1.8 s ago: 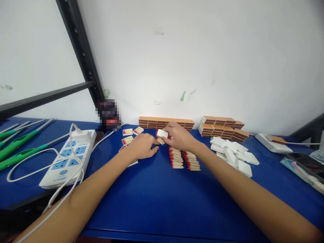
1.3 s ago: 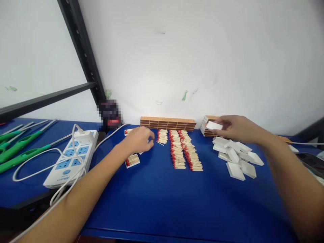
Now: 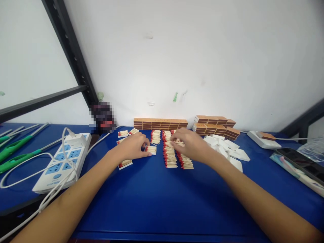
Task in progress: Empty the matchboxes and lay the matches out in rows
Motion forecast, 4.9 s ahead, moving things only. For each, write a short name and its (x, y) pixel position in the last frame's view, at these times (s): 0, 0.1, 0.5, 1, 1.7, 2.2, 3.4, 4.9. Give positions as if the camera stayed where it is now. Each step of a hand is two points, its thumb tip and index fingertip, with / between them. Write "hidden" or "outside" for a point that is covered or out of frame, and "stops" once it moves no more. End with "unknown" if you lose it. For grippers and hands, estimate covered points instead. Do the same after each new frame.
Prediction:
white matchbox tray: (151, 150) (153, 149) (153, 144) (152, 142) (154, 141) (155, 141) (159, 134) (167, 122)
left hand: (151, 154)/(148, 149) (153, 152)/(150, 148) (153, 144)/(150, 146) (148, 138)/(149, 139) (147, 140)/(148, 140) (146, 138)/(147, 141) (146, 142)/(151, 138) (161, 138)/(160, 137)
right hand: (173, 142)/(173, 143) (160, 149)/(159, 147) (154, 146)/(153, 147) (154, 142)/(154, 141) (155, 142)/(155, 138) (156, 145)/(156, 139) (161, 138)/(159, 133) (168, 125)/(168, 121)

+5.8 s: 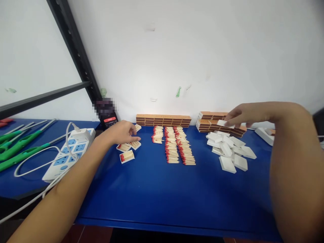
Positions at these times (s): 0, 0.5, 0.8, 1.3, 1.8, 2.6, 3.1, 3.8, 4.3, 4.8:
white matchbox tray: (135, 144) (135, 143) (151, 149) (154, 147) (152, 149) (153, 149) (155, 146) (157, 143) (159, 136) hidden
left hand: (141, 139)/(137, 136) (140, 150)/(138, 145) (156, 156)/(154, 145) (151, 152)/(149, 148) (148, 154)/(146, 150) (149, 154)/(149, 149) (152, 148)/(149, 150) (156, 152)/(147, 142) (158, 149)/(150, 139) (148, 148)/(142, 138)

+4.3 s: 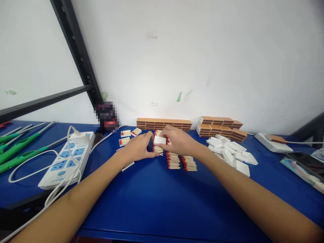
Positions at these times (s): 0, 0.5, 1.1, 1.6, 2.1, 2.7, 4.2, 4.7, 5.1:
white matchbox tray: (128, 165) (128, 165) (134, 165) (152, 165) (155, 164) (158, 154) (198, 130) (225, 137) hidden
left hand: (159, 154)/(151, 143) (149, 153)/(143, 142) (136, 170)/(136, 161) (150, 176)/(147, 163) (150, 167)/(149, 164) (155, 157)/(148, 159) (161, 158)/(157, 140) (139, 137)/(134, 131) (138, 135)/(140, 132)

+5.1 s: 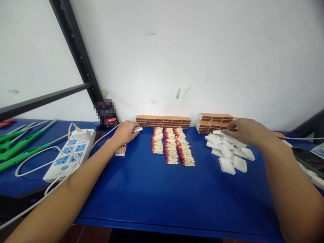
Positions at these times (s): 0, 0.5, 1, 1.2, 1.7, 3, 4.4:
white matchbox tray: (137, 130) (146, 128) (147, 127) (147, 126) (146, 128) (174, 138) (196, 135)
left hand: (138, 132)/(139, 129) (146, 129)/(149, 129) (149, 125)/(147, 129) (147, 124)/(148, 125) (147, 130)/(148, 126) (170, 143)/(181, 132) (131, 141)/(124, 133)

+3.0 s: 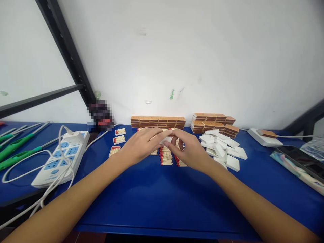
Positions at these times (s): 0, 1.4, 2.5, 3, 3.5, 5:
white matchbox tray: (167, 140) (189, 135) stops
white matchbox tray: (119, 140) (119, 140) (138, 140) (141, 133) (140, 132) (166, 141)
left hand: (163, 145)/(173, 134) (126, 143)/(118, 135) (137, 143)/(141, 141) (139, 134)/(144, 130) (143, 133)/(143, 128) (163, 148)/(172, 139)
right hand: (164, 143)/(163, 140) (197, 132)/(198, 134) (192, 136)/(193, 138) (194, 133)/(195, 136) (194, 133)/(194, 136) (165, 145)/(163, 142)

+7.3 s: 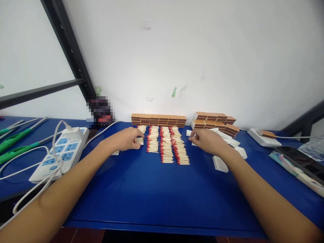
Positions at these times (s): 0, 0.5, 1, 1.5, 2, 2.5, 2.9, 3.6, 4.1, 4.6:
white matchbox tray: (139, 141) (140, 138) (140, 135) (140, 133) (139, 133) (141, 129) (164, 144) (178, 131) (196, 125) (196, 132)
left hand: (137, 144)/(144, 141) (141, 141)/(143, 139) (139, 138)/(145, 136) (138, 129)/(143, 125) (140, 136)/(144, 128) (144, 132)/(146, 124) (167, 151)/(175, 135) (139, 138)/(143, 125) (140, 135)/(143, 125) (125, 152)/(107, 149)
right hand: (190, 138)/(193, 139) (191, 138)/(193, 138) (191, 138)/(193, 139) (191, 138)/(193, 138) (191, 138)/(193, 138) (190, 133)/(191, 136) (165, 144)/(164, 140) (179, 130)/(180, 128) (195, 126)/(193, 123) (192, 130)/(192, 133)

